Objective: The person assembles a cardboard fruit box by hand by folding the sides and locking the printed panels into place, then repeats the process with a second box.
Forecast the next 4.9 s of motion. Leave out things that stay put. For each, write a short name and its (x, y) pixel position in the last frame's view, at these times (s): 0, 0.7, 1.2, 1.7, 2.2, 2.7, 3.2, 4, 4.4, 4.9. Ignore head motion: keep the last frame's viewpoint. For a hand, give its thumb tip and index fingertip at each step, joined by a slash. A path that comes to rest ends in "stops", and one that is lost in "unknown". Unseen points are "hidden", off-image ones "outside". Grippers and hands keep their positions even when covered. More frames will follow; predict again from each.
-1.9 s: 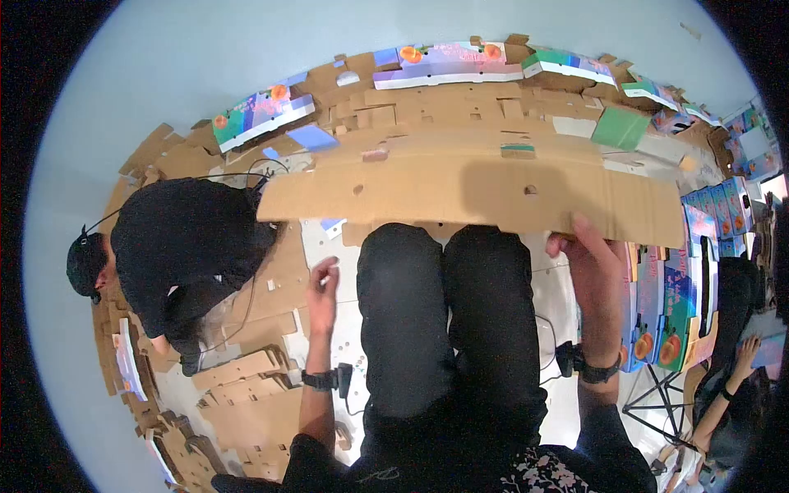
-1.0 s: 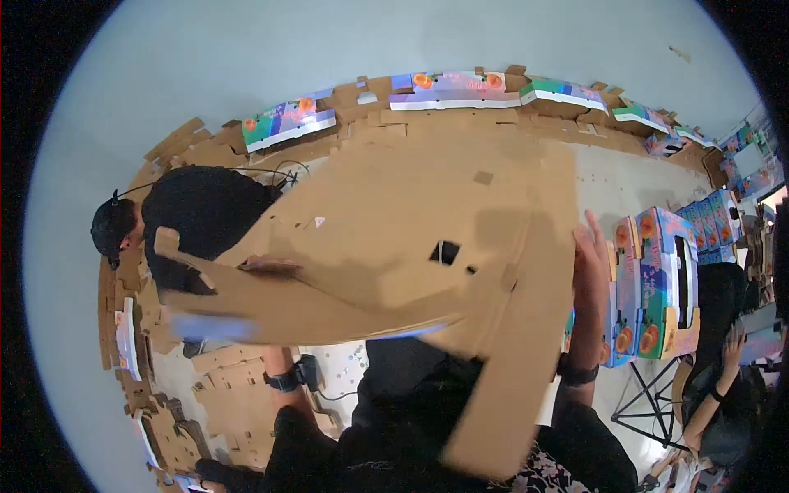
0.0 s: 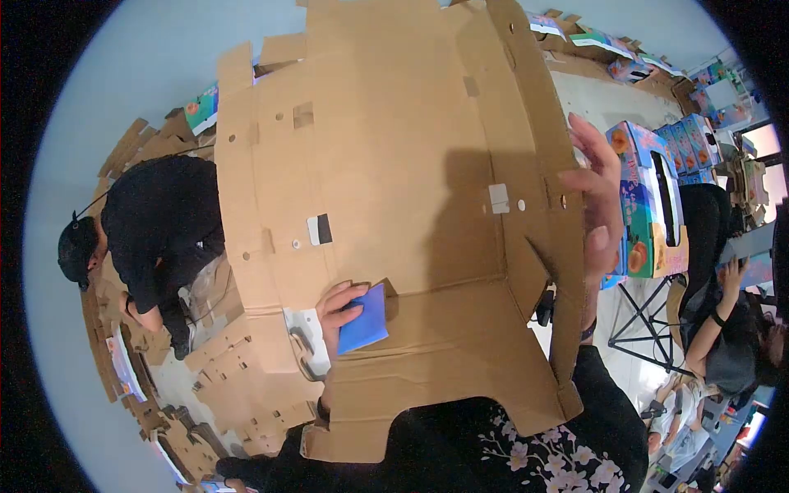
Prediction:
printed cardboard fruit box: (401, 185) (402, 180) (405, 181) (404, 181) (401, 183) (378, 189) (373, 180) (402, 184) stops
left hand: (369, 320)/(357, 311) (364, 316)/(354, 299) (353, 299)/(353, 306) (355, 309)/(348, 304) (358, 305)/(357, 302) (252, 321)/(254, 300) (321, 333)/(287, 285) (374, 363)/(325, 292) (326, 330)/(282, 285) (309, 301)/(301, 265)
right hand: (605, 240)/(560, 166) (604, 313)/(595, 269) (603, 331)/(577, 267) (608, 329)/(598, 251) (540, 337)/(568, 278) (492, 282)/(472, 244) (492, 290)/(449, 257) (495, 351)/(523, 266) (534, 287)/(521, 247) (521, 259)/(521, 222)

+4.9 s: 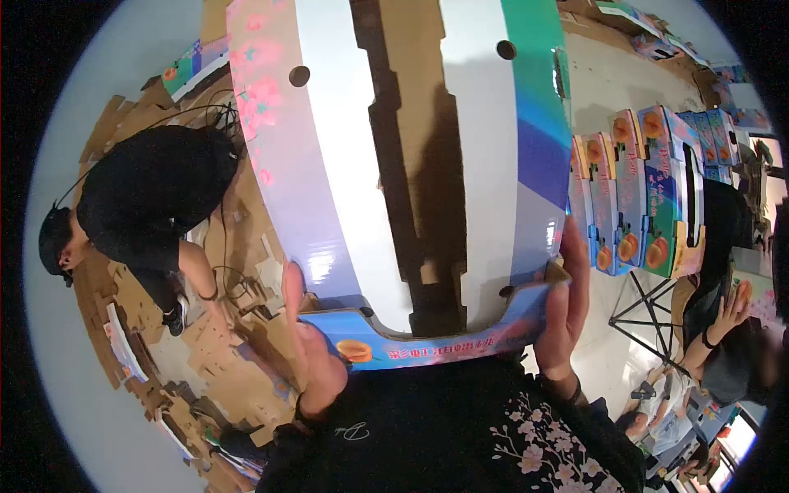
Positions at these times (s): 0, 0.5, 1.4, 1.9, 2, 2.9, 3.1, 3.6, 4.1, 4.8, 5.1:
printed cardboard fruit box: (413, 160) (410, 151) (407, 172) (421, 191) (408, 184) (395, 87) (403, 75) (392, 68) (376, 78) (402, 96) (393, 95)
left hand: (297, 324)/(285, 268) (328, 308)/(285, 249) (331, 87)/outside (348, 96)/(314, 66) (317, 112)/(319, 74) (417, 248)/(394, 236) (461, 223)/(452, 201) (208, 327)/(170, 301) (340, 326)/(301, 281) (357, 297)/(334, 272) (348, 293)/(297, 263)
right hand: (561, 282)/(560, 225) (537, 268)/(556, 216) (480, 50)/outside (438, 50)/(454, 21) (441, 47)/(449, 6) (453, 306)/(506, 171) (454, 252)/(494, 171) (527, 155)/(513, 97) (515, 166)/(500, 92) (505, 272)/(517, 246) (505, 259)/(547, 207)

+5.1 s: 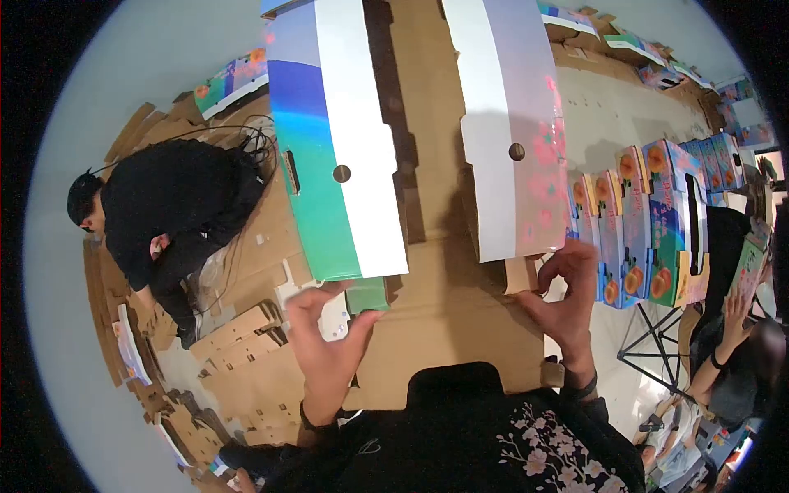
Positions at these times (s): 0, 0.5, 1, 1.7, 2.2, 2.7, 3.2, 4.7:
printed cardboard fruit box: (422, 142) (424, 134) (417, 198) (420, 200) (420, 193) (419, 191) (426, 184) (428, 182)
left hand: (373, 314)/(329, 283) (350, 264)/(325, 240) (353, 384)/(318, 314) (334, 341)/(291, 290) (304, 322)/(291, 265) (311, 329)/(311, 276) (312, 308)/(294, 274) (330, 287)/(306, 273)
right hand: (514, 288)/(551, 242) (541, 232)/(551, 201) (552, 350)/(565, 273) (553, 310)/(560, 257) (561, 280)/(551, 233) (559, 273)/(560, 225) (564, 272)/(564, 224) (566, 270)/(567, 225)

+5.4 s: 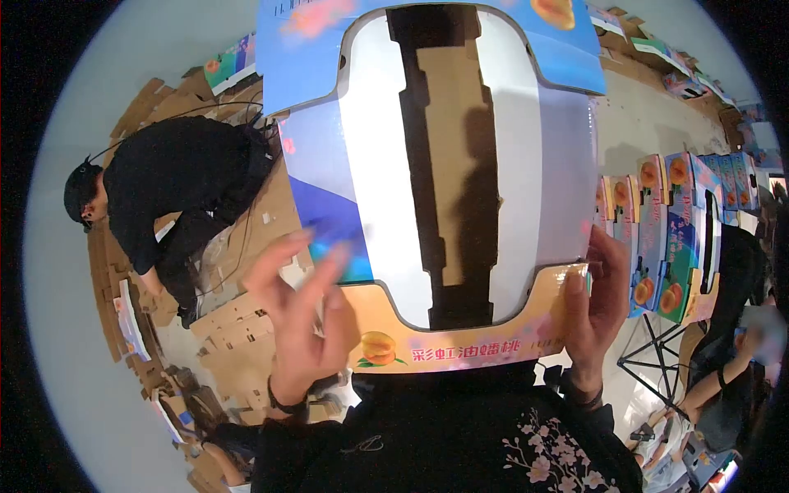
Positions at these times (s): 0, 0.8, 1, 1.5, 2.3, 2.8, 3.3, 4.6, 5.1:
printed cardboard fruit box: (446, 179) (464, 200) (458, 202) (464, 198) (458, 209) (457, 207) (457, 213) (550, 162) (731, 233)
left hand: (345, 291)/(334, 244) (422, 354)/(393, 288) (419, 349)/(404, 292) (407, 335)/(400, 292) (401, 343)/(406, 315) (408, 346)/(419, 325) (407, 349)/(417, 330) (453, 303)/(460, 269) (434, 285)/(447, 282)
right hand: (572, 276)/(590, 232) (413, 282)/(385, 295) (401, 288)/(375, 304) (416, 274)/(389, 293) (408, 306)/(385, 321) (408, 317)/(395, 325) (410, 310)/(391, 319) (636, 282)/(659, 234) (746, 259)/(746, 257)

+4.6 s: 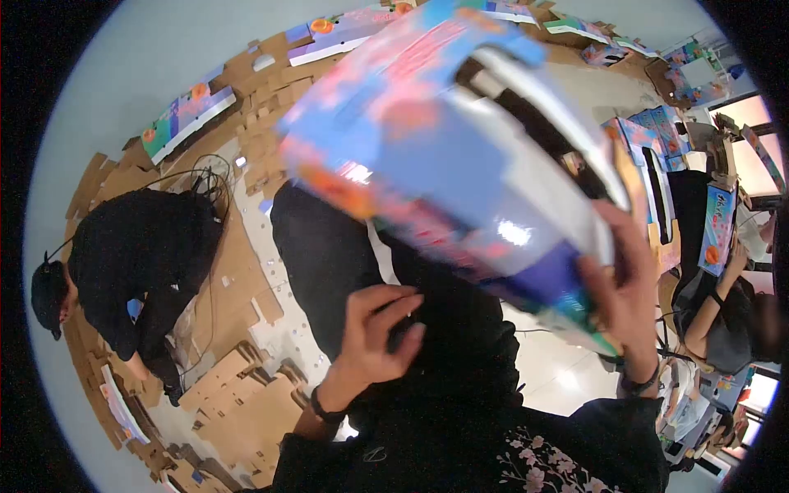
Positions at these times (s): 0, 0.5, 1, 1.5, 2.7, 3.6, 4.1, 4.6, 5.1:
printed cardboard fruit box: (469, 173) (678, 179) (668, 185) stops
printed cardboard fruit box: hidden (349, 122) (349, 122) (349, 122) (346, 103) (394, 186) (304, 209) (329, 228) (353, 229)
left hand: (410, 326)/(407, 293) (390, 313)/(399, 308) (400, 313)/(413, 304) (401, 328)/(406, 308) (390, 330)/(393, 316) (186, 331)/(184, 283) (205, 385)/(200, 359) (361, 406)/(352, 409) (356, 383)/(344, 381)
right hand: (579, 260)/(592, 209) (700, 197)/(699, 195) (639, 162)/(636, 156) (429, 173)/(427, 178) (423, 88)/(418, 91) (592, 164)/(557, 117) (526, 186)/(512, 144) (503, 248)/(506, 199) (523, 274)/(519, 244)

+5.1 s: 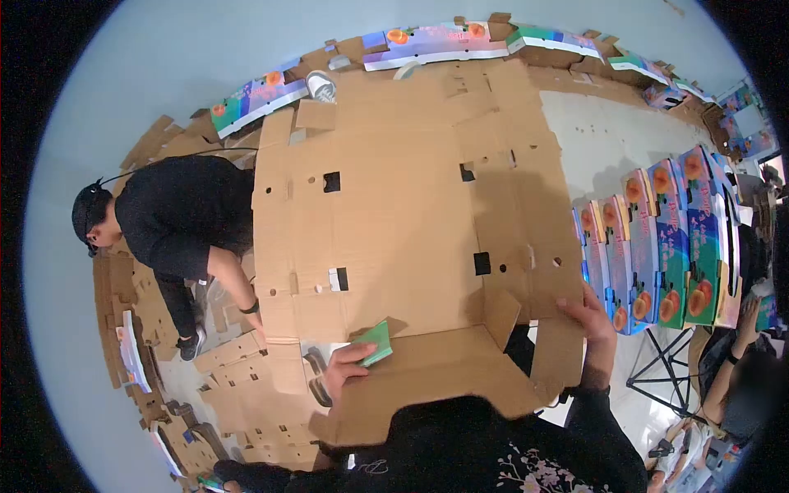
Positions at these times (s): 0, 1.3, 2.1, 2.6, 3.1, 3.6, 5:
printed cardboard fruit box: (404, 228) (439, 239) (429, 233) (426, 235) (427, 229) (435, 245) (430, 244)
left hand: (375, 376)/(363, 371) (422, 373)/(420, 362) (391, 342)/(390, 339) (291, 339)/(284, 314) (326, 320)/(311, 305) (364, 352)/(404, 313) (353, 286)/(360, 264)
right hand: (560, 302)/(561, 272) (594, 281)/(604, 228) (606, 263)/(594, 258) (510, 299)/(536, 226) (505, 293)/(516, 219) (511, 329)/(477, 291) (506, 266)/(497, 252)

